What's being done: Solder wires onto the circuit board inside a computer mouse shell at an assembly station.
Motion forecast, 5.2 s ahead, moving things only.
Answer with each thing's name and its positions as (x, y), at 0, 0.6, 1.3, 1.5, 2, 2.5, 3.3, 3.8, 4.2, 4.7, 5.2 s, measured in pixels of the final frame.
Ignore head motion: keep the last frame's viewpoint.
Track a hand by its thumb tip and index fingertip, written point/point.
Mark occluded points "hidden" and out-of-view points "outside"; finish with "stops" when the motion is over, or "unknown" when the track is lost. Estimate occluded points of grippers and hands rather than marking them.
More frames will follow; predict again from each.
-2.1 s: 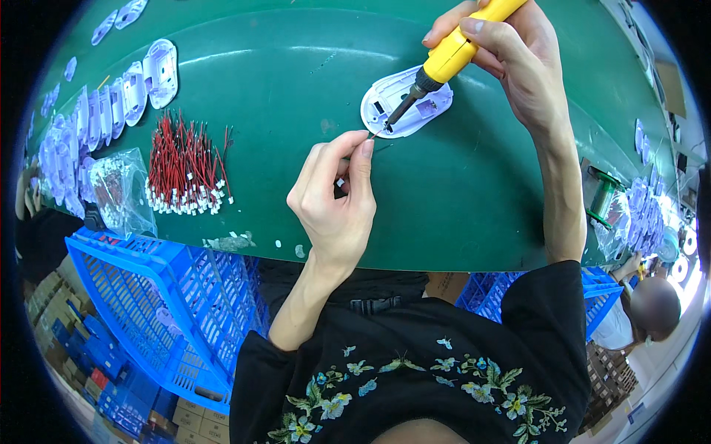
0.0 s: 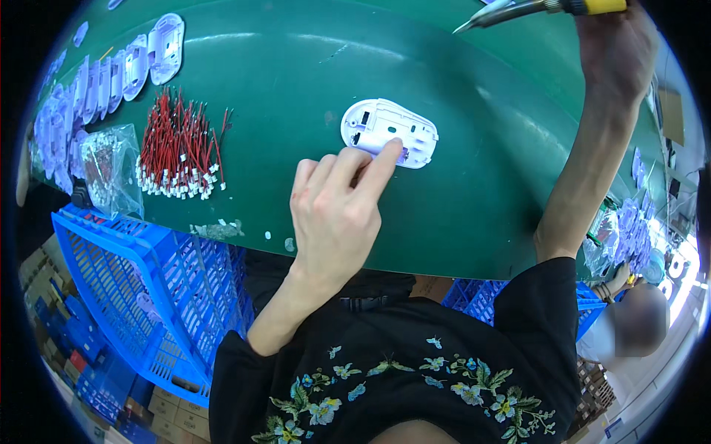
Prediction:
yellow soldering iron: (583, 4) (417, 42) (414, 39) (410, 39) (411, 40) (407, 42) outside (570, 61) (499, 81) (488, 72) hidden
red and black wire with white connector: hidden (324, 179) (328, 177) (327, 180) (326, 180) (323, 185) (326, 182) (335, 182) (336, 156) (352, 161) (355, 182)
left hand: (364, 170)/(388, 139) (335, 151)/(323, 135) (335, 151)/(325, 131) (335, 152)/(325, 132) (337, 152)/(327, 133) (333, 155)/(323, 135) (337, 153)/(329, 135) (352, 171)/(340, 149) (334, 175)/(333, 164) (380, 180)/(385, 163) (372, 173)/(377, 163)

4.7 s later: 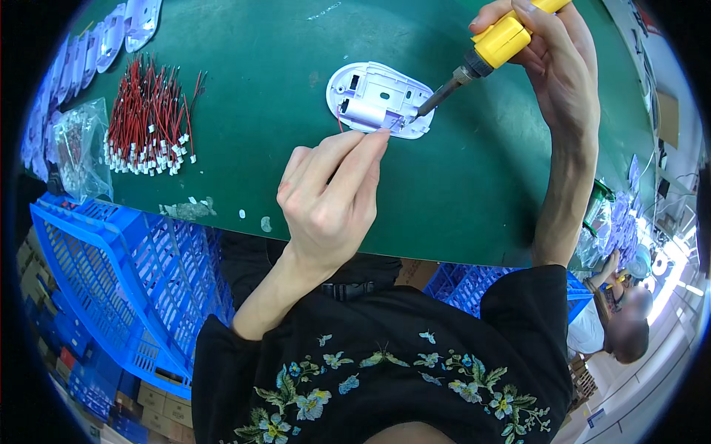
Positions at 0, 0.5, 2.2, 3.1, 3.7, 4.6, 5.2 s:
yellow soldering iron: (501, 41) hidden (482, 44) (482, 46) (480, 48) (493, 43) (509, 38)
red and black wire with white connector: (341, 129) (343, 153) hidden (348, 156) stops

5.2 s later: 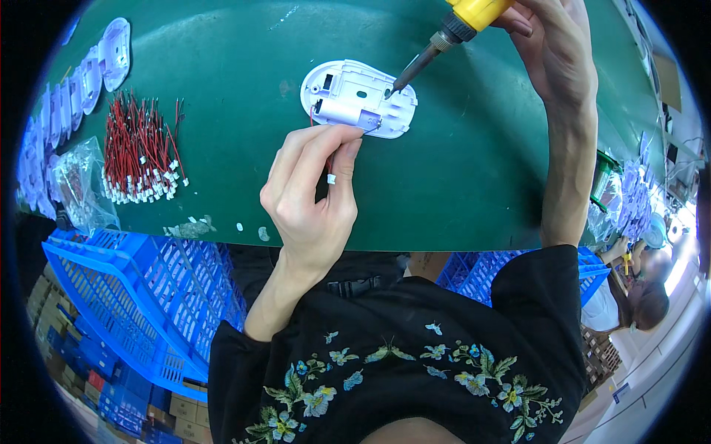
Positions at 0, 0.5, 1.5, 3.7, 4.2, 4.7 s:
yellow soldering iron: (480, 9) outside hidden hidden hidden hidden
white mouse shell: (359, 99) (375, 86) hidden hidden hidden hidden
white mouse shell: hidden hidden hidden outside (304, 70) (318, 101)
left hand: (352, 141)/(350, 131) (334, 137)/(348, 96) (253, 53)/(244, 22) outside (286, 67)/(270, 23) (275, 122)/(309, 92)

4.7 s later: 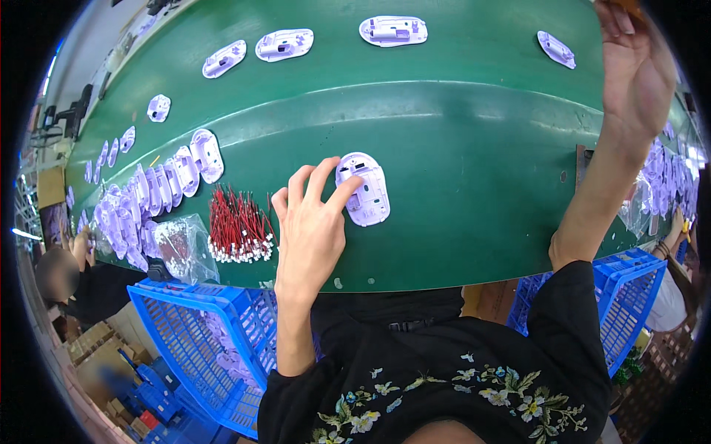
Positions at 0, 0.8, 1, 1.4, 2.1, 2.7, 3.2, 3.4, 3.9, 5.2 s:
yellow soldering iron: hidden hidden outside outside (425, 81) (406, 130) (395, 143) (395, 143) (395, 148) (404, 131)
white mouse shell: (362, 189) (346, 200) stops
red and black wire with white connector: hidden hidden hidden (277, 240) (295, 237) (347, 232) (355, 243) (350, 238) (360, 241) (360, 242)
left hand: (339, 205)/(357, 183) (274, 247)/(264, 242) (267, 239)/(261, 239) (286, 235)/(279, 235) (280, 232)/(275, 230) (344, 224)/(337, 222) (359, 224)/(351, 220) (356, 222)/(347, 218) (364, 226)/(357, 221) (365, 228)/(360, 223)

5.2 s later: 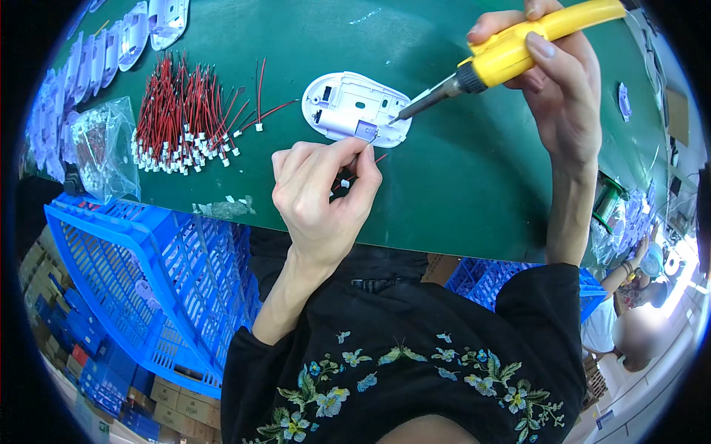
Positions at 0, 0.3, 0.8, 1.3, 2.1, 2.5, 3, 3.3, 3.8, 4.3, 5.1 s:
yellow soldering iron: (502, 59) (543, 42) (545, 43) (565, 44) outside (436, 2) (419, 3) (412, 6) (408, 12) (409, 13) outside
red and black wire with white connector: (357, 173) (358, 167) (351, 165) (352, 165) (367, 169) (355, 162) (303, 146) stops
left hand: (363, 155)/(362, 147) (368, 161)/(363, 146) (345, 193)/(353, 180) (343, 193)/(316, 178) (337, 188)/(344, 169) (337, 178)/(335, 163) (310, 136)/(303, 138) (311, 140)/(304, 143) stops
right hand: (526, 41)/(523, 8) (577, 45)/outside (580, 40)/outside (603, 45)/outside outside outside outside outside outside outside outside

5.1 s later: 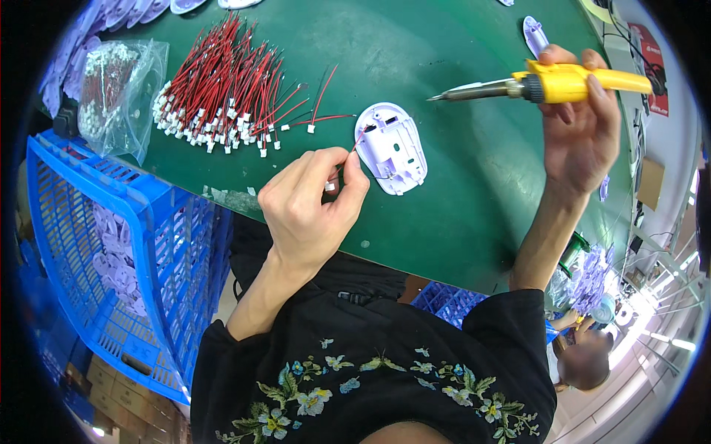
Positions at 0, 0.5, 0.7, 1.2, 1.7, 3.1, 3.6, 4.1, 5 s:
yellow soldering iron: (562, 83) (681, 176) (692, 196) (688, 231) (686, 248) (649, 125) (576, 69) (555, 57) (514, 56)
white mouse shell: (391, 148) (397, 153) (433, 165) (582, 123) (585, 123) (585, 123) hidden hidden hidden
red and black wire with white connector: (345, 159) (341, 178) (384, 193) (576, 136) (579, 135) (579, 135) hidden hidden hidden
white mouse shell: hidden (537, 52) (537, 52) (537, 52) (539, 52) (402, 108) stops
red and black wire with white connector: hidden hidden hidden hidden hidden hidden (323, 178) (323, 176) (348, 138)
left hand: (351, 156)/(344, 159) (333, 189)/(335, 164) (394, 185)/(401, 165) (565, 142)/(578, 118) (542, 100)/(563, 97) (353, 123)/(362, 76) (323, 177)/(320, 167) (313, 189)/(306, 181) (343, 144)/(341, 132)
right hand: (595, 83)/(584, 59) (689, 203)/(687, 173) unknown

